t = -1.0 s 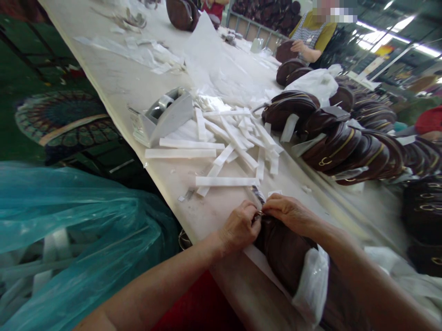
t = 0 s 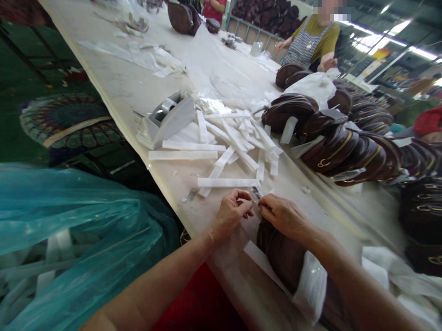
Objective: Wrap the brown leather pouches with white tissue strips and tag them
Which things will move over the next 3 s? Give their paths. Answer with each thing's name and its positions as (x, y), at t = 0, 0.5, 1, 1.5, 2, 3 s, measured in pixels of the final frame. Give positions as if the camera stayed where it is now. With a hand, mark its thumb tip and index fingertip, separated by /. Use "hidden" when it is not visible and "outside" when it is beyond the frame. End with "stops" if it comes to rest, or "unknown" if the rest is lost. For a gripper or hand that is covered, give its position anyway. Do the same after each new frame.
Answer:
left hand: (253, 204)/(252, 197) (259, 209)/(264, 203) (265, 217)/(259, 217) (257, 210)/(253, 208) (260, 203)/(255, 203) (270, 217)/(270, 195)
right hand: (262, 208)/(258, 210) (264, 208)/(261, 212) (272, 214)/(265, 218) (274, 205)/(274, 213) (277, 204)/(275, 214) (269, 205)/(263, 201)

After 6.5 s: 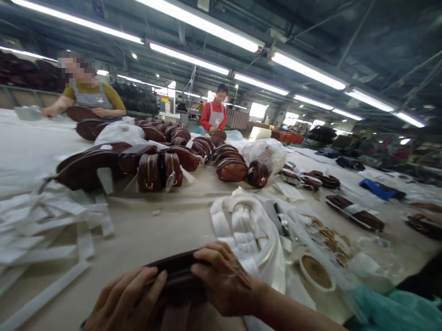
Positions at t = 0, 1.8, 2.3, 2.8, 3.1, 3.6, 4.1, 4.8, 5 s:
brown leather pouch: (173, 285) hidden hidden (204, 293) (189, 291) (190, 284) (180, 279) (185, 288) (183, 291)
thin white tissue strip: hidden hidden hidden hidden hidden (224, 222) (217, 217) (202, 215) (189, 226)

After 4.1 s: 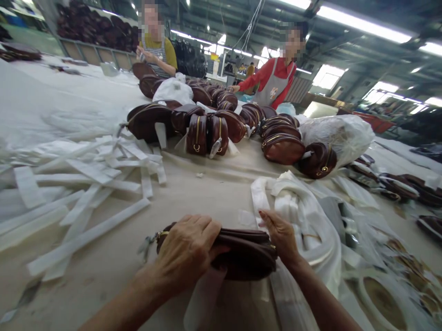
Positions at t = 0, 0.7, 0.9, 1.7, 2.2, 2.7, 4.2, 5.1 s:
brown leather pouch: (224, 252) (227, 261) (226, 263) (227, 265) (229, 265) (230, 258) (226, 232) (223, 232)
wide white tissue band: (204, 299) (204, 299) (204, 299) (204, 299) (204, 299) (198, 284) (231, 231) (237, 239)
thin white tissue strip: (260, 198) (242, 190) (228, 197) (208, 218) (210, 217) hidden hidden hidden
narrow white folded strip: (91, 235) (91, 235) (91, 235) (91, 235) (91, 235) (91, 235) (91, 235) (115, 173)
left hand: (227, 242)/(218, 237) (226, 255)/(215, 241) (226, 255)/(216, 241) (220, 256)/(218, 218) (218, 251)/(220, 241) (224, 226)/(226, 213) (217, 211)/(215, 206) (218, 200)/(213, 196)
right hand: (262, 215)/(257, 213) (236, 198)/(241, 195) (235, 205)/(234, 205) (222, 226)/(217, 230) (224, 240)/(224, 234) (237, 266)/(229, 257) unknown

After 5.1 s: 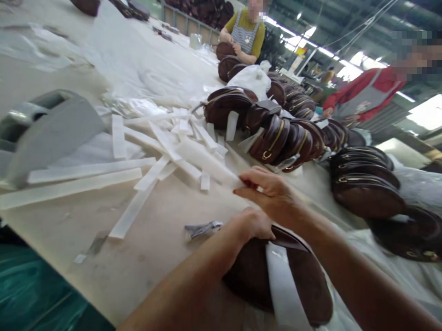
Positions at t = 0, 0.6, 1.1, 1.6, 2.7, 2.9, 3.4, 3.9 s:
brown leather pouch: (276, 274) (280, 278) (280, 283) (284, 290) (288, 299) (290, 298) (289, 289) (292, 290)
wide white tissue band: (285, 287) (279, 298) (274, 293) (283, 293) (295, 306) (295, 307) (287, 297) (291, 292)
narrow white folded strip: (207, 165) (271, 209) (271, 206) hidden hidden (322, 264) (322, 264) hidden
left hand: (280, 230)/(271, 219) (279, 237)/(268, 220) (276, 240)/(268, 228) (272, 236)/(265, 224) (279, 323)/(290, 306) (281, 330)/(293, 306) (278, 322)/(297, 314) outside/(296, 330)
right hand: (234, 192)/(235, 194) (287, 225)/(279, 222) (274, 218)/(283, 224) (293, 243)/(292, 244) (298, 286)/(293, 280) (306, 307)/(291, 300) outside/(290, 307) outside/(297, 318)

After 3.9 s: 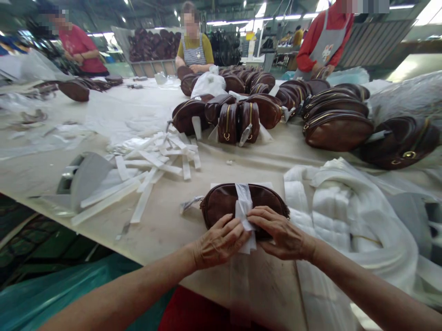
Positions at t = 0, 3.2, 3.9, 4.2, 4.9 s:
left hand: (238, 243)/(249, 233) (240, 239)/(254, 235) (244, 243)/(254, 234) (241, 241)/(251, 235) (248, 243)/(248, 235)

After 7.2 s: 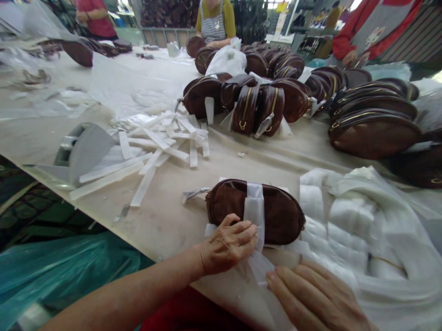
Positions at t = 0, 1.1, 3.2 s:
wide white tissue band: (255, 216) (257, 207) (254, 213)
left hand: (251, 245)/(258, 241) (257, 219)/(259, 211) (251, 220)/(260, 209)

